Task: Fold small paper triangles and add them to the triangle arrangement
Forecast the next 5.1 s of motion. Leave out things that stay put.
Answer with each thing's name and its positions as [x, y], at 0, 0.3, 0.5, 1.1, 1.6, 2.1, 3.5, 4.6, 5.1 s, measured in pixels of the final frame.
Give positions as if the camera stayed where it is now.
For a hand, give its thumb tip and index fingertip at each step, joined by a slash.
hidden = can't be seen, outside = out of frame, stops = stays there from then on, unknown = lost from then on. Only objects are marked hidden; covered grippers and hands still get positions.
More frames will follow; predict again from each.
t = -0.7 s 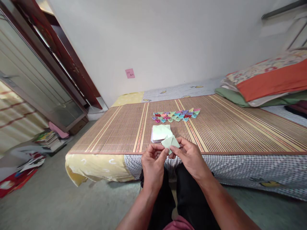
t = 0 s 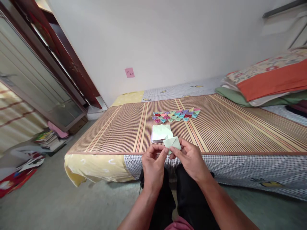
light green folded paper: [172, 144] [172, 144] [173, 145] [173, 145] [171, 147] [171, 147] [175, 156] [174, 153] [174, 158]
left hand: [169, 147]/[166, 150] [170, 148]/[168, 153] [170, 147]/[166, 150] [171, 147]/[167, 150] [167, 145]/[165, 149] [168, 147]/[164, 150] [172, 152]/[169, 151] [171, 149]/[167, 150] [173, 150]/[171, 154]
right hand: [167, 147]/[170, 147] [168, 146]/[169, 147] [167, 147]/[169, 149] [166, 148]/[170, 152] [165, 148]/[169, 152] [168, 147]/[168, 150] [170, 147]/[170, 146] [174, 145]/[174, 146] [172, 148]/[174, 155]

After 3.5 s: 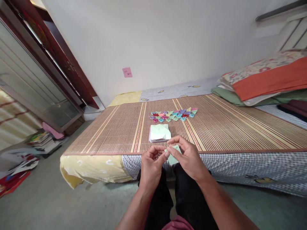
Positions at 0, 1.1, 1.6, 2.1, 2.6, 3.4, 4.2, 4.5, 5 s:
light green folded paper: [173, 155] [172, 152] [173, 157] [170, 160] [164, 160] [166, 162] [166, 164] stops
left hand: [171, 151]/[167, 150] [169, 148]/[165, 149] [171, 149]/[170, 153] [169, 150]/[164, 156] [165, 149]/[162, 155] [167, 150]/[162, 156] [169, 155]/[164, 159] [163, 152]/[160, 161] [165, 154]/[163, 162]
right hand: [168, 146]/[169, 145] [172, 144]/[172, 145] [170, 147]/[172, 154] [171, 149]/[171, 155] [170, 162]/[164, 160] [168, 155]/[170, 164] [168, 157]/[171, 165] [167, 159]/[170, 166] [167, 159]/[169, 163]

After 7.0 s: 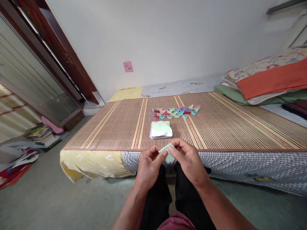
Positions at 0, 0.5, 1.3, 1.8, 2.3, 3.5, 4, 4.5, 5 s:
light green folded paper: [168, 153] [171, 158] [173, 159] [167, 154] [172, 162] [166, 149] stops
left hand: [168, 150]/[165, 158] [168, 151]/[166, 162] [171, 151]/[167, 161] [164, 145]/[163, 155] [171, 154]/[166, 160] [162, 149]/[162, 150] [162, 149]/[164, 149] [165, 150]/[167, 154] [164, 150]/[162, 151]
right hand: [168, 147]/[169, 150] [170, 148]/[174, 157] [170, 147]/[171, 153] [168, 147]/[172, 155] [167, 151]/[172, 158] [173, 149]/[169, 147] [175, 150]/[172, 151] [174, 149]/[175, 153] [173, 147]/[174, 154]

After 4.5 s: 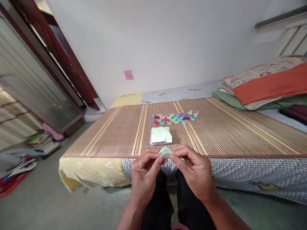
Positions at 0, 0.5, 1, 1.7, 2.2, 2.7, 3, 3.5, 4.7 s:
light green folded paper: [166, 153] [166, 154] [167, 157] [170, 163] [166, 159] [168, 158] [168, 160] [166, 157] [175, 162]
left hand: [164, 156]/[166, 161] [163, 156]/[161, 158] [165, 157]/[161, 153] [170, 158]/[167, 164] [165, 154]/[163, 160] [169, 156]/[164, 164] [169, 156]/[166, 162] [163, 155]/[162, 161] [175, 160]/[171, 161]
right hand: [172, 156]/[173, 160] [171, 154]/[173, 161] [171, 155]/[175, 162] [172, 154]/[172, 156] [172, 155]/[176, 166] [167, 154]/[172, 164] [168, 156]/[177, 167] [168, 164]/[176, 174] [175, 152]/[176, 161]

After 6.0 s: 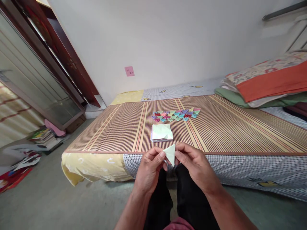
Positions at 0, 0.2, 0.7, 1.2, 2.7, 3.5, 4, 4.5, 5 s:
left hand: [167, 152]/[167, 157] [167, 151]/[168, 157] [174, 152]/[179, 150] [170, 151]/[167, 148] [173, 152]/[172, 158] [169, 155]/[168, 152] [167, 152]/[167, 152] [167, 151]/[167, 153] [167, 152]/[163, 155]
right hand: [174, 151]/[171, 156] [175, 151]/[171, 154] [177, 150]/[167, 151] [172, 149]/[169, 151] [172, 149]/[175, 155] [173, 153]/[171, 151] [172, 150]/[172, 156] stops

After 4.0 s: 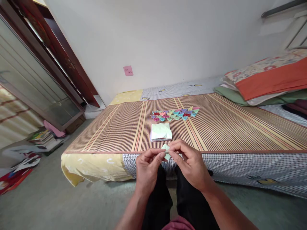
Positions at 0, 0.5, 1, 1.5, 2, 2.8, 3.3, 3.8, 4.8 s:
left hand: [166, 152]/[165, 151] [166, 151]/[165, 153] [165, 152]/[162, 155] [162, 150]/[159, 148] [166, 151]/[163, 151] [169, 155]/[166, 160] [167, 153]/[167, 159] [170, 155]/[167, 159] [163, 151]/[164, 150]
right hand: [171, 150]/[171, 156] [170, 151]/[172, 156] [170, 151]/[172, 154] [168, 151]/[169, 153] [168, 151]/[171, 155] [168, 152]/[170, 154] [171, 150]/[172, 152] [169, 156]/[169, 155] [172, 150]/[167, 149]

